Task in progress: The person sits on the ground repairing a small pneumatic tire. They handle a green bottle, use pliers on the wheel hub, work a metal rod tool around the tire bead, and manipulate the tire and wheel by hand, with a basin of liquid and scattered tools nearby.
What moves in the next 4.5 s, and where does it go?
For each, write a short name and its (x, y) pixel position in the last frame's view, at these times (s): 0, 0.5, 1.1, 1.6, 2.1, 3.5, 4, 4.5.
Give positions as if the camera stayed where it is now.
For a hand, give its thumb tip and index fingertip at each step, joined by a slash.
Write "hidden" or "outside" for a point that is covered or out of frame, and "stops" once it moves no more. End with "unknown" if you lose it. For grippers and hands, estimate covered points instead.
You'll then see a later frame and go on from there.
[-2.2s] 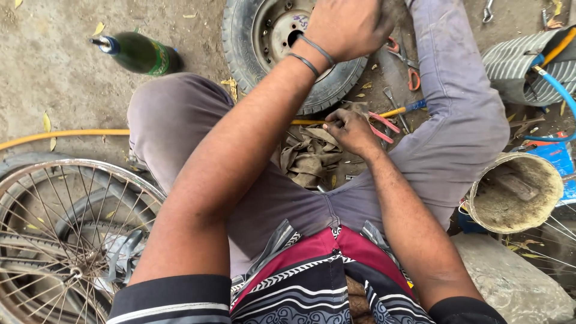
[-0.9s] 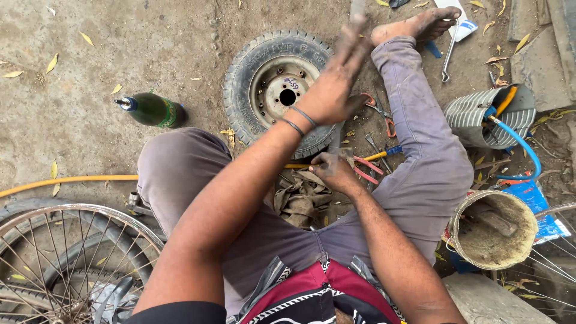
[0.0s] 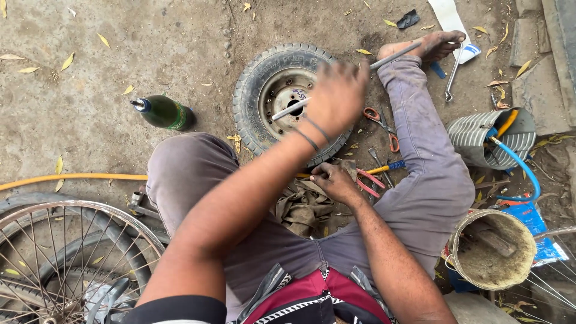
metal T-handle socket wrench: (347, 82) (361, 103) (335, 87) (352, 103) (345, 90) (338, 92) (328, 84) (334, 90)
left hand: (356, 90)/(370, 61) (368, 105)/(377, 52) (364, 89)/(354, 61) (377, 111)/(386, 75) (359, 104)/(368, 86) (389, 116)/(397, 80) (375, 79)/(375, 75) (387, 84)/(393, 68)
right hand: (313, 178)/(315, 174) (312, 178)/(316, 172) (311, 178)/(314, 172) (310, 181)/(313, 173) (309, 178)/(312, 171) (314, 174)/(311, 165) (318, 163)/(318, 161) (322, 164)/(319, 163)

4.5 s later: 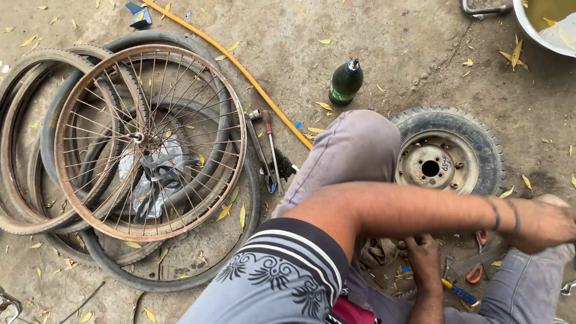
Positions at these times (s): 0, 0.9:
metal T-handle socket wrench: (501, 199) (502, 216)
left hand: (559, 242)/outside (538, 239)/(538, 232)
right hand: (406, 235)/(403, 231) outside

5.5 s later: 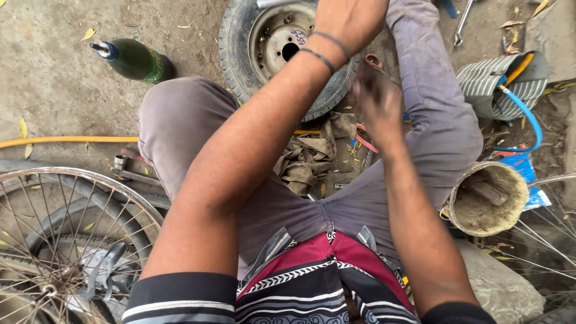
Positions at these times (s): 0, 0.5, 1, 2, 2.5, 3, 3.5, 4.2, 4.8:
metal T-handle socket wrench: hidden (319, 28) (336, 41) outside outside outside outside outside (398, 1)
right hand: (355, 83)/(355, 78) (325, 141)/(329, 133) (327, 134)/(331, 129) (328, 120)/(328, 117) (329, 121)/(330, 117) (329, 113)/(328, 110) (328, 115)/(327, 111) (328, 119)/(328, 115) (327, 120)/(327, 116)

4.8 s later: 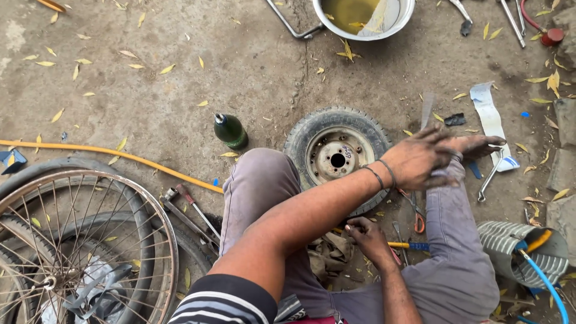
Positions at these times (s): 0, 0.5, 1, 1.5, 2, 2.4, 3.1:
metal T-handle socket wrench: (423, 157) (408, 155) (406, 140) (409, 141) (439, 146) (411, 151) (416, 141)
left hand: (455, 186)/(451, 163) (438, 174)/(434, 154) (430, 165)/(430, 148) (435, 155)/(452, 139) (427, 161)/(430, 145) (426, 149)/(426, 122) (445, 148)/(471, 130)
right hand: (347, 228)/(348, 224) (348, 229)/(349, 224) (347, 228)/(347, 225) (347, 228)/(349, 224) (348, 228)/(349, 224) (347, 229)/(349, 225) (407, 169)/(424, 152)

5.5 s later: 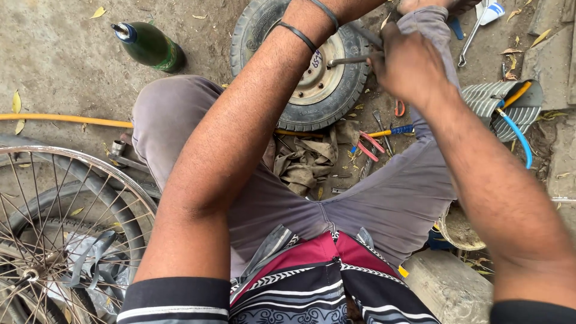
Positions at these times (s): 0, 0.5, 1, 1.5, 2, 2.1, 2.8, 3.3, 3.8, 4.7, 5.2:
metal T-handle socket wrench: (367, 38) (378, 37) (388, 36) (400, 34) (413, 31) (413, 23) (399, 13) (377, 21) (377, 19) outside (399, 15)
right hand: (368, 57)/(380, 52) (331, 143)/(330, 148) (318, 153)/(320, 146) (314, 147)/(317, 140) (312, 145)/(317, 138) (314, 146)/(318, 139) (315, 133)/(317, 129) stops

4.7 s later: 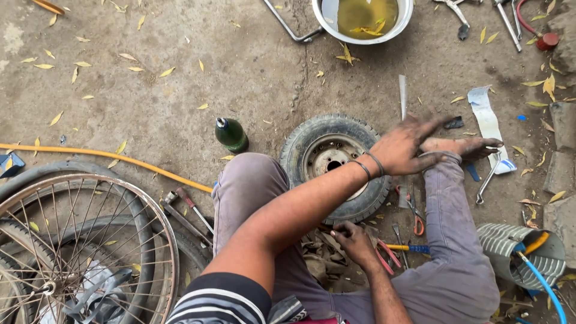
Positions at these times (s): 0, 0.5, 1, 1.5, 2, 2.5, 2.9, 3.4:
metal T-handle socket wrench: (403, 142) (413, 157) (409, 147) (410, 141) (404, 169) (411, 153) (412, 146) (412, 144)
left hand: (438, 159)/(442, 114) (435, 191)/(430, 171) (432, 162)/(444, 142) (429, 141)/(429, 98) (440, 164)/(438, 133) (438, 172)/(430, 156) (428, 162)/(426, 156) (420, 165)/(455, 134)

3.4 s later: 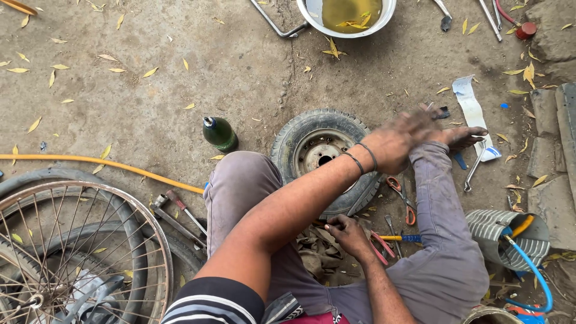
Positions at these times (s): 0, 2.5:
metal T-handle socket wrench: (400, 135) (406, 197)
right hand: (327, 228)/(330, 225) (401, 221)/(394, 210)

